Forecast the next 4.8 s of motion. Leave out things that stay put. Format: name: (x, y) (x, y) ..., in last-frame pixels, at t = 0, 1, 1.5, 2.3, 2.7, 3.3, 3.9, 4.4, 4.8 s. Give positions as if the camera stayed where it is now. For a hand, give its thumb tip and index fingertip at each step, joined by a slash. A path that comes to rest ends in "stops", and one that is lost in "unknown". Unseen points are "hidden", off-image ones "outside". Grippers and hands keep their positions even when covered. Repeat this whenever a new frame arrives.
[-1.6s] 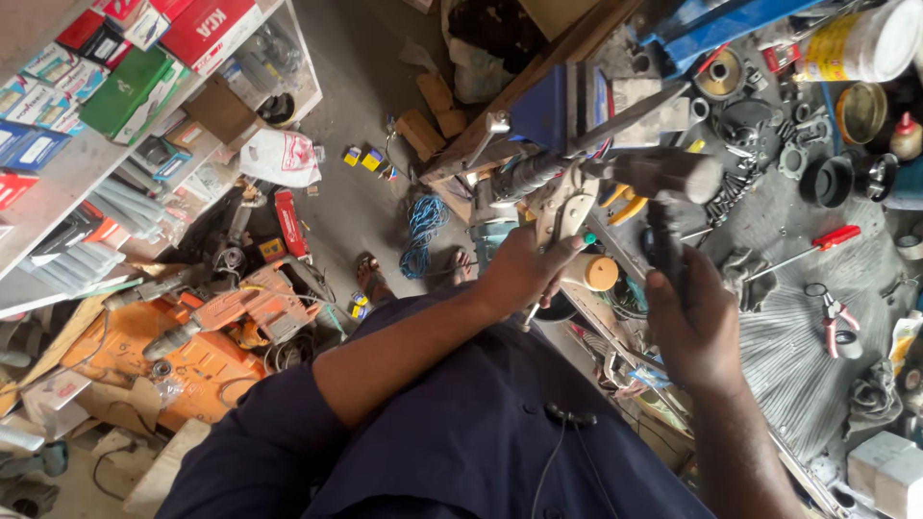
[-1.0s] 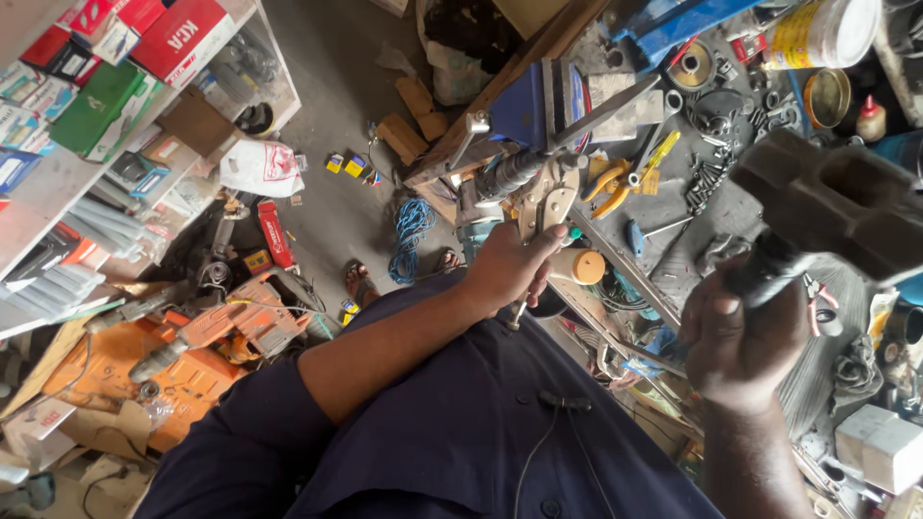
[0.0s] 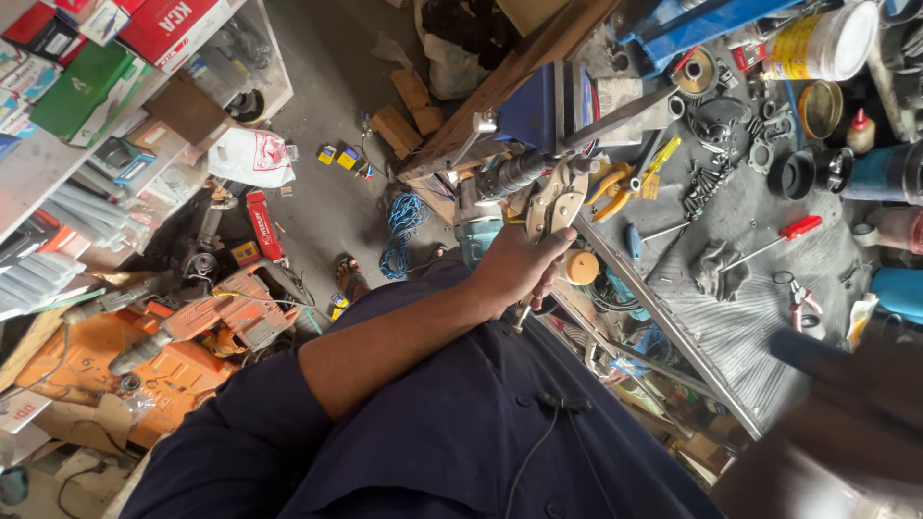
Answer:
small sledgehammer with black and blue handle: (658, 225) (690, 238) (665, 197) (689, 239) (738, 315) (765, 341) stops
silver locking pliers: (551, 219) (554, 222) (541, 216) (551, 239) (638, 291) (707, 347) (718, 351) (713, 353) (705, 348)
short steel shaft: (580, 164) (593, 178) (582, 181) (653, 245) (680, 270) (740, 331) (751, 335) (744, 334) (744, 328)
left hand: (573, 233)/(559, 260) (566, 250)/(544, 276) (546, 245)/(519, 276) (545, 267)/(532, 252) (613, 319)/(635, 286) (696, 373)/(689, 345) (703, 372)/(685, 351) (702, 364)/(673, 353) (711, 355)/(659, 370)
right hand: outside (665, 285)/(664, 269) (584, 223)/(620, 197) (626, 242)/(662, 234) (707, 344)/(724, 336) (737, 345)/(752, 332) (740, 343)/(752, 333) (741, 347)/(751, 335) (742, 338)/(750, 326)

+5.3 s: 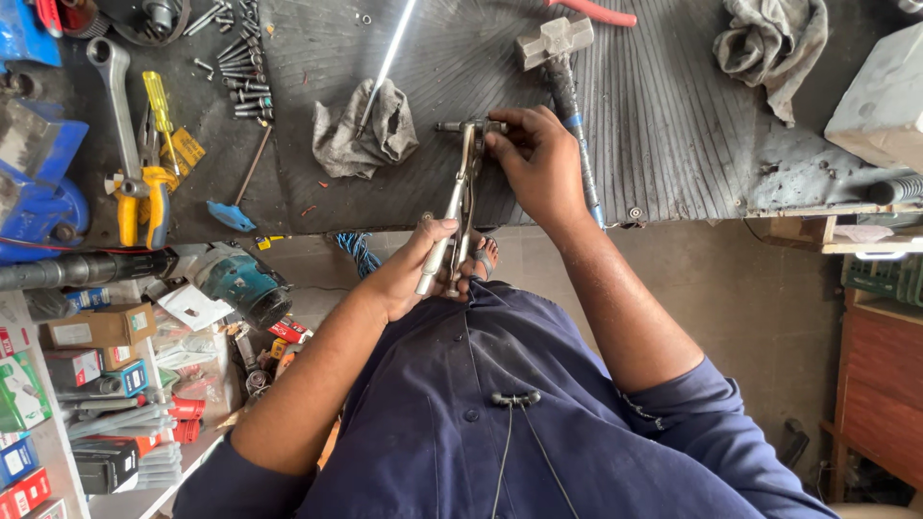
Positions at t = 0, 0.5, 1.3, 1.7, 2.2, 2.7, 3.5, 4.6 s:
silver locking pliers: (459, 202) (466, 203) (470, 200) (486, 212) (491, 221) (489, 216) (479, 207) (480, 316)
short steel shaft: (472, 127) (482, 129) (482, 130) (484, 140) (481, 138) (488, 139) (478, 129) (483, 278)
left hand: (448, 220)/(480, 248) (460, 220)/(489, 253) (465, 218)/(485, 251) (486, 233)/(503, 258) (491, 234)/(504, 255) (499, 240)/(499, 264) (490, 224)/(488, 243) (506, 360)/(500, 359)
right hand: (491, 137)/(494, 116) (505, 137)/(505, 120) (507, 132)/(507, 113) (518, 280)/(533, 281) (486, 306)/(504, 303) (477, 300)/(489, 306) (454, 294)/(463, 273) (436, 373)/(429, 345)

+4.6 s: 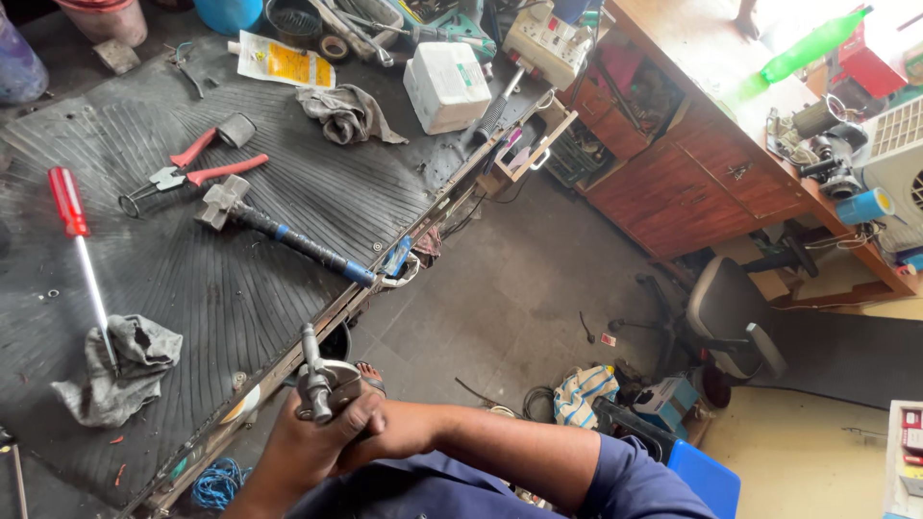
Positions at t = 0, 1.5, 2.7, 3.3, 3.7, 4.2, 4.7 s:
silver locking pliers: (326, 392) (259, 337) (197, 299) stops
short steel shaft: (314, 372) hidden (121, 292) (121, 292) hidden hidden hidden
left hand: (368, 399)/(369, 404) (322, 342)/(326, 348) outside outside outside outside outside
right hand: (341, 468)/(320, 458) (313, 425)/(326, 423) outside outside outside outside outside

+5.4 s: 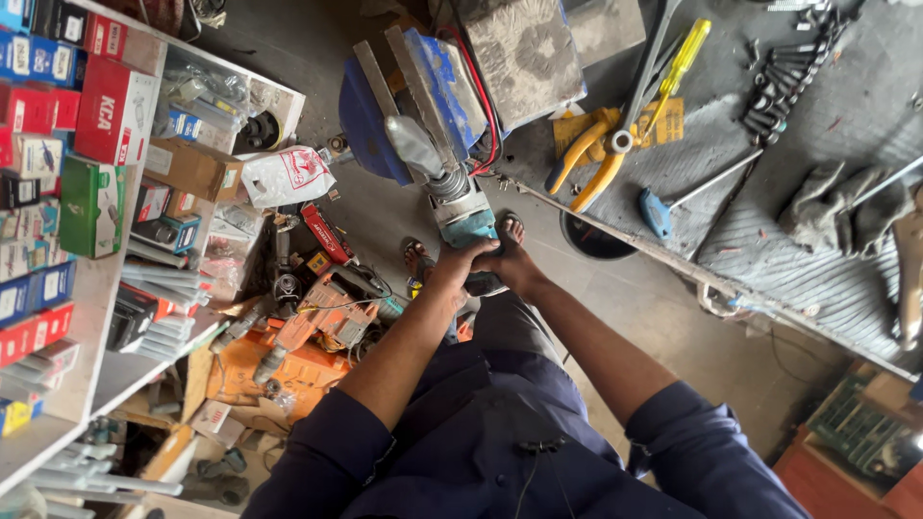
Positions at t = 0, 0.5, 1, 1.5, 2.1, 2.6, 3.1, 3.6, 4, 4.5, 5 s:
silver locking pliers: (911, 252) (911, 252) (911, 252) (911, 252) (911, 252) (911, 252) (911, 252) (911, 252) (911, 252) outside (896, 238)
left hand: (495, 242)/(480, 223) (499, 233)/(481, 220) (501, 238)/(487, 223) (488, 251)/(474, 227) (482, 252)/(472, 233) (483, 250)/(471, 231) (484, 252)/(471, 233) (487, 249)/(467, 226) (492, 253)/(460, 234) (626, 314)/(615, 295) outside
right hand: (466, 263)/(469, 232) (469, 262)/(467, 236) (473, 265)/(471, 233) (460, 270)/(464, 238) (457, 272)/(464, 242) (457, 270)/(465, 236) (456, 271)/(464, 241) (451, 268)/(477, 242) (458, 279)/(488, 263) outside outside

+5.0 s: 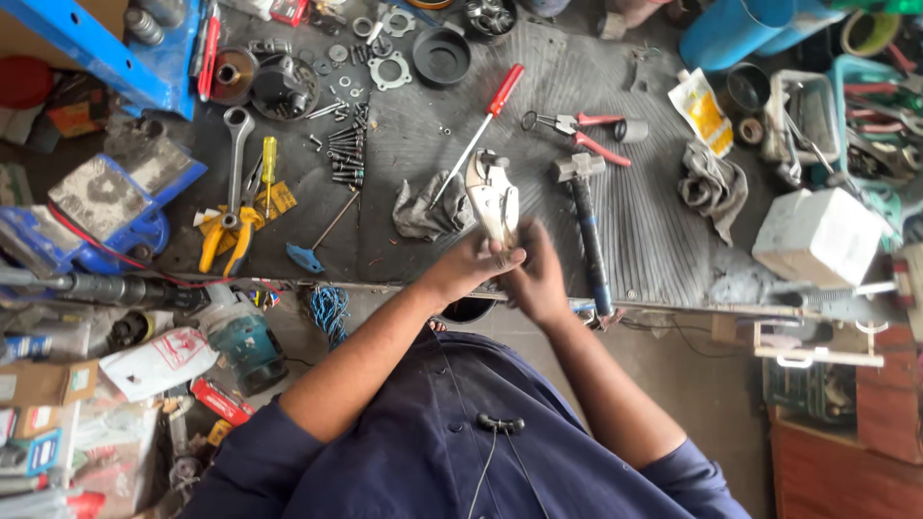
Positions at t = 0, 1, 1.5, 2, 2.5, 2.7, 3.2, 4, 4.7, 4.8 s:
small sledgehammer with black and blue handle: (587, 219) (572, 191) (267, 301) (106, 306) (65, 320) (97, 268) (55, 334) (136, 285) (155, 278) (156, 279)
silver locking pliers: (493, 209) (160, 319) (178, 306) (204, 291) (192, 294) (193, 291) (195, 286) (208, 291) stops
short steel shaft: (487, 160) (131, 283) (80, 285) (66, 281) (51, 277) (52, 271) (56, 268) (89, 269) stops
left hand: (515, 253)/(518, 235) (135, 361)/(80, 354) (123, 370)/(79, 352) (142, 345)/(159, 350) (108, 346)/(130, 354) (109, 345)/(134, 352) (108, 343)/(136, 346) (127, 355)/(151, 351) (130, 346)/(151, 367) (135, 349)/(159, 374)
right hand: (495, 247)/(504, 231) (549, 229)/(546, 230) (267, 330)/(279, 316) (118, 328)/(152, 309) (90, 349)/(111, 334) (134, 325)/(151, 317) (49, 402)/(74, 360) (146, 325)/(193, 331) (170, 317)/(209, 321) (176, 318)/(212, 323)

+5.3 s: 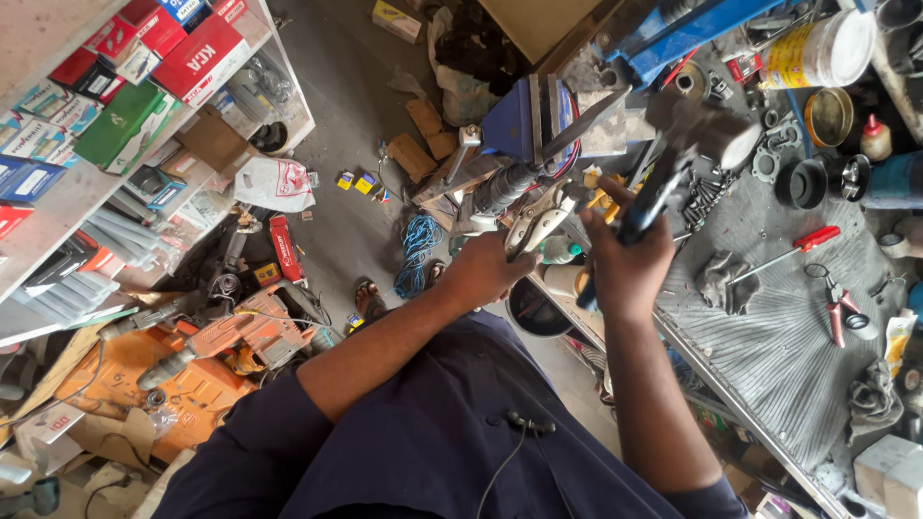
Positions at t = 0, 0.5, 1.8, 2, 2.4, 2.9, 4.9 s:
small sledgehammer with black and blue handle: (666, 180) (683, 176) (686, 162) (680, 159) (694, 210) (636, 238) (646, 272)
short steel shaft: (573, 192) (575, 189) (578, 182) (575, 182) (579, 184) (569, 178) (555, 172)
left hand: (537, 259)/(517, 269) (545, 262)/(528, 269) (560, 261)/(542, 283) (558, 261)/(539, 283) (555, 260)/(536, 283) (549, 254)/(536, 269) (549, 252)/(536, 270)
right hand: (586, 215)/(615, 210) (588, 200)/(617, 204) (591, 188)/(623, 193) (588, 187)/(619, 192) (643, 242)/(639, 244) (638, 282)/(634, 293) (620, 289)/(627, 302)

